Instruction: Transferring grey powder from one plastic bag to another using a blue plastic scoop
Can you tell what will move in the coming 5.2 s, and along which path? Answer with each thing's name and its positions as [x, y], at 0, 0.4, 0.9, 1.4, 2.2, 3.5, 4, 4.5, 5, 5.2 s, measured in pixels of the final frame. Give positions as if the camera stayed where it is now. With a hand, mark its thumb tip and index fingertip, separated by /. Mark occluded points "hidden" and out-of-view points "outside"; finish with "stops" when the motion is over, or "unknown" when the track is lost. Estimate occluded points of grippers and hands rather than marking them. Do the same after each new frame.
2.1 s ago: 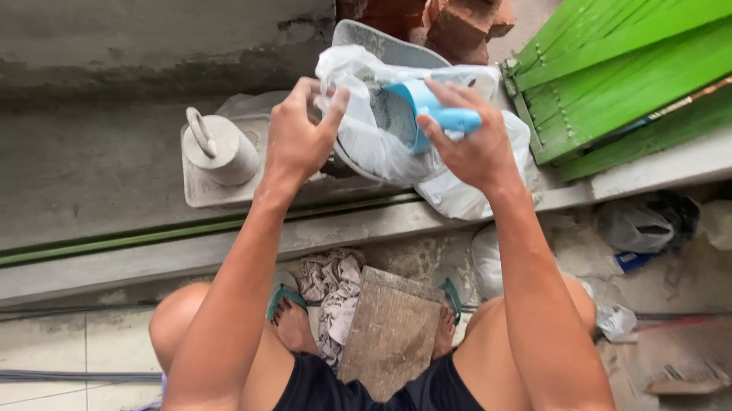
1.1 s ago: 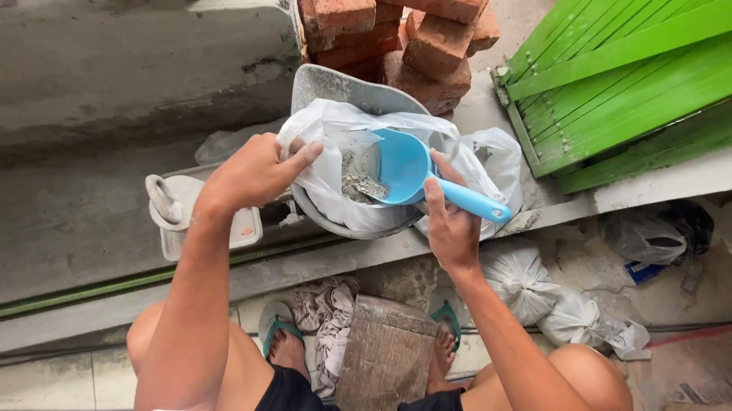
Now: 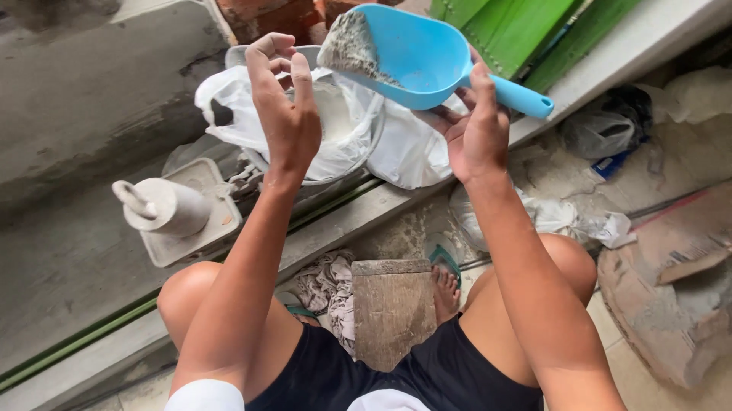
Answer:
blue plastic scoop: [421, 59] [520, 65] [507, 114] [438, 111] [393, 48] [326, 94] [324, 109] [334, 100] [338, 99] [340, 96]
large white plastic bag of powder: [320, 123] [320, 123] [320, 123] [320, 123] [320, 123] [305, 116] [309, 114] [297, 111] [308, 123] [310, 121]
small white plastic bag of powder: [414, 146] [414, 146] [433, 124] [435, 118] [399, 115] stops
left hand: [299, 58]/[296, 44] [449, 111]/[428, 84] [410, 126]/[408, 124] [409, 128]/[407, 128] [306, 92]/[309, 113] [273, 87]/[265, 43] [261, 70]/[263, 69] [248, 55]/[250, 74] [276, 110]/[279, 115] [275, 103]/[280, 115]
right hand: [480, 72]/[468, 51] [574, 87]/[564, 70] [539, 115]/[538, 105] [435, 131]/[432, 106] [434, 75]/[441, 30] [347, 129]/[325, 108] [351, 138]/[329, 121] [337, 124]/[328, 100] [340, 95]/[342, 78] [347, 89]/[348, 73]

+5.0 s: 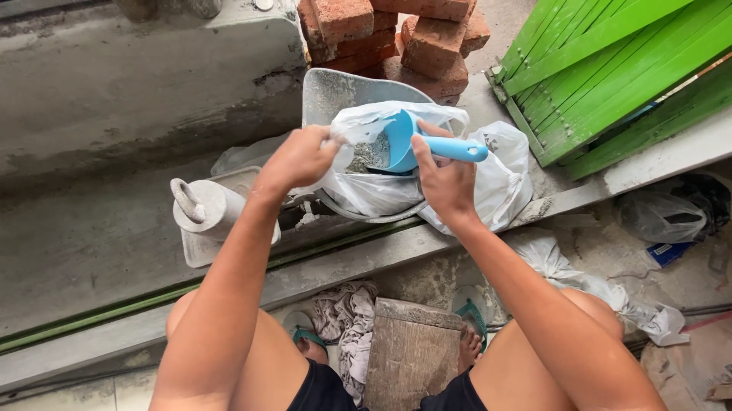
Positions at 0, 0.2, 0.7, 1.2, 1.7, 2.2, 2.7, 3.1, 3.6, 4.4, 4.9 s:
blue plastic scoop: [408, 143] [411, 141] [420, 137] [441, 133] [489, 109] [557, 104] [634, 142] [608, 152] [546, 157] [510, 163] [514, 160]
small white plastic bag of powder: [489, 177] [489, 177] [489, 177] [489, 177] [489, 177] [489, 177] [508, 175] [520, 178] [517, 190] [492, 178] [492, 178]
left hand: [342, 141]/[342, 145] [342, 133]/[342, 144] [320, 107]/[334, 106] [313, 100]/[310, 61] [361, 106]/[370, 77] [409, 89]/[418, 62] [520, 203]/[528, 160] [480, 179]/[503, 154] [473, 168]/[484, 120] [496, 319]/[528, 296] [497, 302]/[470, 281]
right hand: [412, 140]/[416, 122] [421, 136]/[424, 119] [447, 132]/[444, 118] [492, 126]/[476, 117] [560, 107]/[540, 100] [647, 119]/[620, 117] [711, 165]/[689, 157] [669, 157]/[650, 155] [587, 144]/[584, 152] [505, 163]/[500, 135] [514, 162]/[511, 132]

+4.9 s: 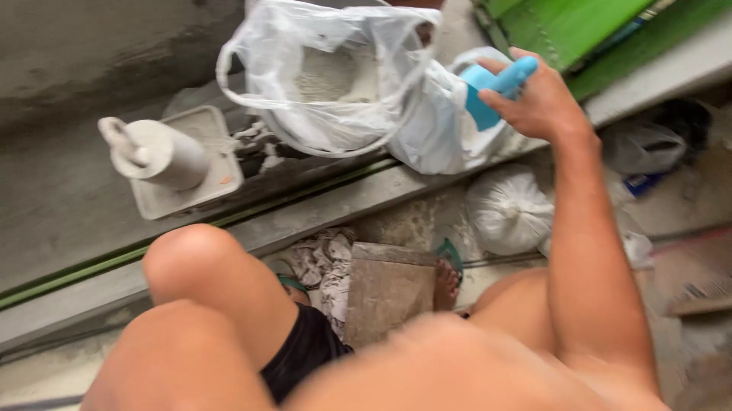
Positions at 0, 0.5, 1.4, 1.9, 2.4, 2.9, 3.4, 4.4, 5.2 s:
blue plastic scoop: [485, 91] [552, 27] [371, 53] [372, 56] [365, 62] [361, 62] [372, 64] [420, 34] [606, 48]
large white plastic bag of powder: [332, 78] [332, 78] [327, 76] [318, 76] [322, 74] [314, 74] [310, 77] [324, 74] [333, 67]
left hand: [445, 236]/[418, 217] [300, 30]/outside [277, 13]/[258, 46] [270, 15]/[284, 15] [290, 22]/outside [283, 19]/outside [259, 5]/[274, 17] [247, 4]/[265, 17] [499, 115]/[471, 69]
right hand: [484, 93]/[482, 59] [581, 9]/outside [367, 85]/[351, 61] [375, 63]/[376, 59] [372, 59]/[376, 34] [385, 53]/[386, 33] [406, 56]/[405, 38] [493, 39]/[478, 28] [678, 81]/[655, 64]

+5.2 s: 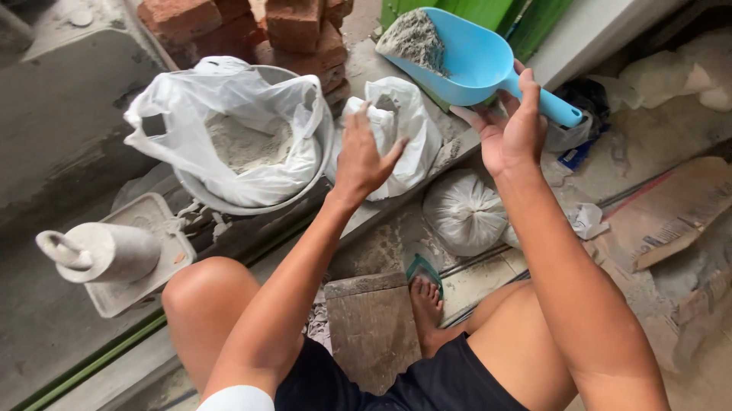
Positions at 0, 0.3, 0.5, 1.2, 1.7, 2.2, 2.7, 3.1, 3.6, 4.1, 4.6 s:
blue plastic scoop: [467, 62] [479, 86] [462, 99] [392, 128] [401, 95] [410, 72] [335, 42] [260, 129] [258, 121] [261, 119] [236, 140]
large white plastic bag of powder: [238, 135] [238, 135] [238, 135] [238, 135] [238, 135] [238, 135] [238, 135] [234, 143] [242, 149] [234, 148] [216, 151]
small white plastic bag of powder: [395, 135] [393, 135] [393, 137] [386, 139] [382, 134] [388, 139] [370, 141] stops
left hand: [406, 135]/[371, 103] [368, 131]/[364, 132] [353, 125]/[358, 128] [344, 130]/[354, 134] [358, 143]/[360, 131] [367, 165]/[335, 139] [210, 143]/[211, 136] [224, 141]/[154, 128] [203, 148]/[207, 150] [187, 135]/[194, 147] [158, 118]/[174, 122]
right hand: [526, 74]/[510, 64] [525, 84]/[515, 81] [499, 87]/[495, 85] [393, 145]/[381, 125] [401, 123]/[395, 99] [428, 52]/[442, 27] [395, 47]/outside [280, 152]/[261, 109] [261, 149]/[251, 136] [274, 125]/[267, 103] [262, 154]/[246, 134]

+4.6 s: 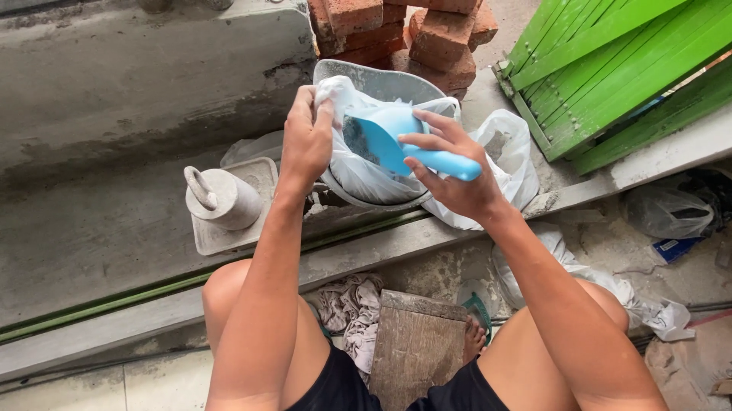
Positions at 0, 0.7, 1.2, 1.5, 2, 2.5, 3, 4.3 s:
blue plastic scoop: [391, 139] [405, 128] [395, 135] [392, 143] [399, 138] [403, 129] [434, 117] [633, 152]
large white plastic bag of powder: [366, 144] [377, 151] [374, 150] [372, 153] [377, 153] [379, 150] [369, 137] [416, 147]
small white plastic bag of powder: [494, 167] [494, 167] [494, 167] [494, 167] [494, 167] [494, 167] [494, 167] [510, 172]
left hand: [327, 101]/[335, 106] [345, 126]/[338, 133] [323, 122]/[318, 126] [328, 116]/[318, 127] [362, 131]/[356, 140] [344, 116]/[338, 126] [320, 112]/[327, 108] [486, 190]/[504, 171]
right hand: [408, 159]/[402, 137] [415, 145]/[407, 107] [404, 151]/[396, 121] [407, 149]/[405, 123] [419, 139]/[418, 115] [439, 133]/[434, 112] [497, 126]/[482, 108] [695, 177]/[677, 161]

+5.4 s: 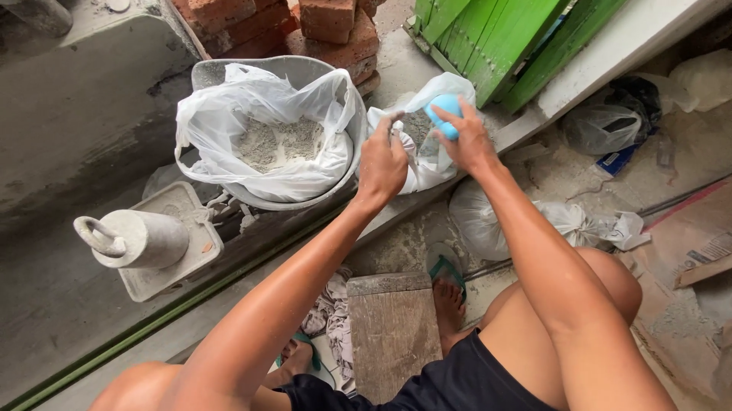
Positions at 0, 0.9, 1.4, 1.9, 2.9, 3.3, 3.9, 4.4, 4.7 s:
blue plastic scoop: [444, 114] [425, 15] [310, 124] [295, 127] [285, 193] [280, 189] [292, 191] [287, 183] [299, 152]
large white plastic bag of powder: [270, 135] [270, 135] [267, 149] [230, 157] [289, 134] [269, 132] [292, 129] [302, 118] [242, 143]
left hand: [395, 135]/[405, 111] [286, 109]/[261, 61] [242, 114]/[234, 123] [207, 85]/[217, 115] [261, 117]/[265, 109] [241, 83]/[248, 67] [331, 118]/[340, 63] [337, 53]/[332, 60] [329, 28]/[332, 25]
right hand: [436, 133]/[430, 106] [503, 22]/outside [321, 155]/[302, 137] [301, 155]/[288, 137] [314, 231]/[283, 224] [313, 225]/[279, 215] [312, 218]/[272, 203] [309, 210]/[269, 195] [303, 169]/[273, 149]

